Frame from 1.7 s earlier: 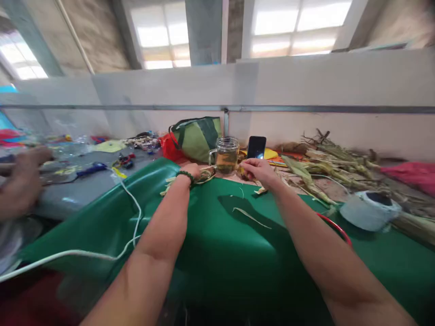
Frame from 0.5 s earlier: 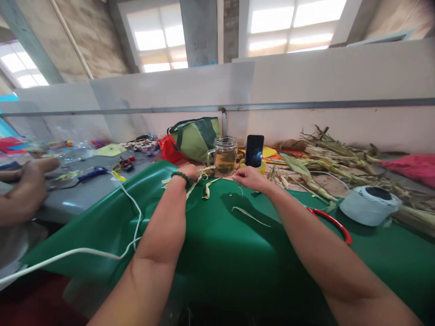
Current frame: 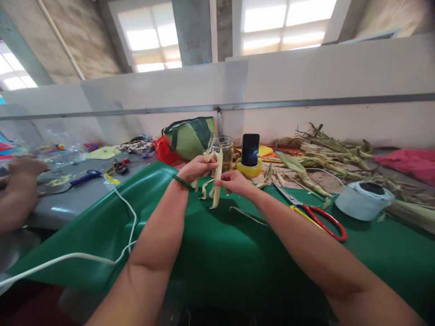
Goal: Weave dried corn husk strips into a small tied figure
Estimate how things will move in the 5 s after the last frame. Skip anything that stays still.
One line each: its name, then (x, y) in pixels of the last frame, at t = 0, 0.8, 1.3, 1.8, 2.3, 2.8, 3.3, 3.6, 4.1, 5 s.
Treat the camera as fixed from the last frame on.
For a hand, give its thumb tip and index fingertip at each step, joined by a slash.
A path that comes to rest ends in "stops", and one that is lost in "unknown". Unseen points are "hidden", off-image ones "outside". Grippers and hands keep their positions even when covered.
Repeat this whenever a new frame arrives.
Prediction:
bundle of dried corn husk strips: (203, 166) (196, 159) (181, 152) (202, 159) (210, 162) (209, 161) (212, 162) (207, 161) (209, 163) (216, 163)
wide pale corn husk strip: (217, 178) (227, 191) (227, 191) (232, 157) (225, 155) (217, 159) (219, 158) (215, 152) (218, 155) (232, 146)
left hand: (220, 165)/(214, 166) (209, 149)/(203, 152) (188, 140)/(189, 143) (222, 154)/(215, 158) (228, 159)/(220, 165) (226, 165)/(215, 168) (227, 165)/(213, 167) (225, 157)/(217, 163) (229, 160)/(220, 167) (232, 164)/(228, 167)
right hand: (211, 181)/(219, 185) (223, 175)/(226, 179) (230, 179)/(237, 180) (227, 168)/(236, 173) (224, 166)/(226, 171) (255, 162)/(257, 164) (275, 167)/(278, 167) (272, 157)/(272, 160) (256, 176)/(265, 175) (233, 165)/(236, 172)

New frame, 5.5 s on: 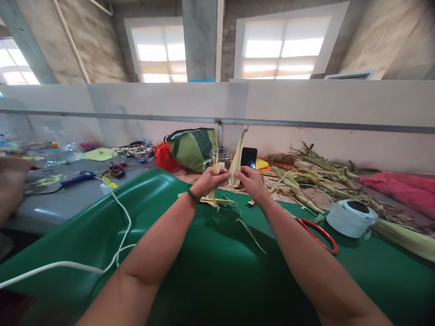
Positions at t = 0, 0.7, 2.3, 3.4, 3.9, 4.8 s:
bundle of dried corn husk strips: (215, 173) (214, 172) hidden (211, 176) (211, 176) (204, 174)
wide pale corn husk strip: (237, 160) (230, 158) (242, 164) (221, 179) hidden hidden
right hand: (233, 172)/(235, 174) (234, 173)/(239, 178) (262, 172)/(262, 179) (219, 189)/(231, 198) (213, 194)/(227, 203) (216, 202)/(217, 198)

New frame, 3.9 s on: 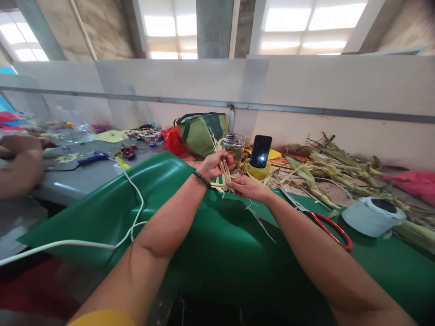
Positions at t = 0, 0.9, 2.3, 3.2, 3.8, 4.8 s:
bundle of dried corn husk strips: (222, 163) (214, 160) (235, 181) (236, 169) (115, 35) (308, 178)
left hand: (224, 149)/(223, 155) (214, 143)/(214, 148) (260, 183)/(242, 184) (257, 156)/(247, 165) (108, 27)/(129, 34) (318, 179)/(320, 190)
right hand: (224, 181)/(237, 191) (227, 189)/(227, 185) (243, 174)/(243, 170) (259, 157)/(257, 164) (247, 179)/(249, 183) (338, 126)/(340, 127)

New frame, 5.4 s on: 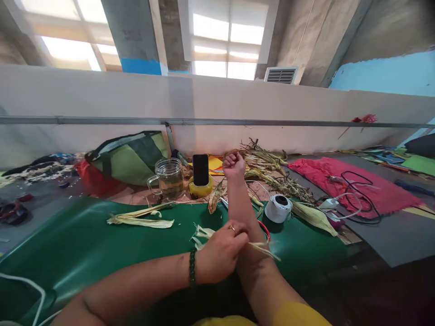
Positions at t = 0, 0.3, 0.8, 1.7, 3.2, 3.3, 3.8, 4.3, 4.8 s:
bundle of dried corn husk strips: (230, 239) (193, 197) (186, 193) (201, 190) (160, 175) (156, 175) (157, 175) (158, 176) (175, 196)
left hand: (241, 244)/(244, 251) (204, 178)/(198, 186) (196, 174)/(194, 181) (208, 188)/(203, 191) (150, 160)/(148, 162) (147, 159)/(146, 161) (148, 158)/(148, 160) (158, 157)/(157, 163) (191, 184)/(192, 194)
right hand: (238, 149)/(238, 153) (222, 148)/(220, 152) (190, 167)/(198, 174) (219, 150)/(224, 158) (175, 200)/(182, 200) (175, 199)/(181, 201) (177, 195)/(183, 200) (175, 188)/(186, 189) (184, 174)/(193, 177)

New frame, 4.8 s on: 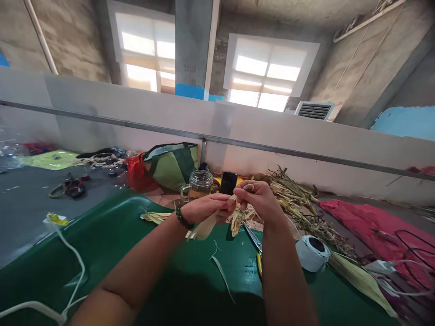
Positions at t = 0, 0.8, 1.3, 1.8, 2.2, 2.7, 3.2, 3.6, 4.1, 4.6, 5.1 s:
bundle of dried corn husk strips: (219, 209) (227, 207) (222, 213) (228, 213) (234, 223) (215, 204) (213, 203) (221, 211) (225, 218) (225, 212) (243, 241)
thin white thread: hidden hidden (303, 224) (344, 212) (254, 216) (300, 211) (304, 215) (255, 209) (249, 213) (241, 215) (259, 228)
left hand: (238, 202)/(234, 212) (242, 196)/(235, 204) (240, 199)/(233, 205) (241, 197)/(236, 204) (254, 209)/(246, 219) (236, 199)/(221, 203) (234, 198)/(218, 202) (244, 205)/(229, 212) (249, 211)/(239, 222) (244, 210)/(235, 220) (261, 239)/(249, 251)
right hand: (233, 191)/(236, 195) (298, 229)/(294, 230) (298, 223)/(299, 231) (344, 206)/(354, 214) (260, 216)/(260, 220) (364, 225)/(371, 231) (393, 237)/(401, 245) (275, 217)/(271, 217) (239, 207)/(244, 212) (242, 220)/(243, 225) (259, 219)/(261, 226)

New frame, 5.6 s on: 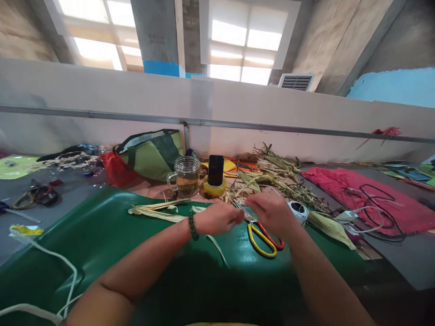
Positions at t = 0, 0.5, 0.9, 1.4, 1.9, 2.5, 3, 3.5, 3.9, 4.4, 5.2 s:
bundle of dried corn husk strips: (224, 217) (217, 204) (223, 216) (216, 205) (221, 208) (220, 209) (220, 215) (222, 216) (226, 218) stops
thin white thread: (245, 208) (233, 206) (240, 207) (231, 207) (239, 206) (234, 210) (239, 202) (240, 209) (244, 206) (241, 203) (247, 203)
left hand: (239, 215)/(236, 223) (234, 204)/(230, 212) (234, 212)/(234, 219) (230, 206)/(231, 213) (234, 207)/(233, 216) (234, 210)/(233, 217) (239, 202)/(235, 212) (239, 197)/(239, 207) (244, 196)/(245, 204) (247, 201)/(243, 211) (242, 195)/(243, 203)
right hand: (245, 206)/(244, 212) (243, 207)/(241, 216) (240, 204)/(238, 212) (241, 207)/(241, 217) (242, 210)/(242, 218) (242, 212)/(241, 221) (239, 208)/(241, 218) (248, 215)/(248, 226) (256, 210)/(256, 220) (242, 209)/(243, 206) (260, 201)/(253, 204)

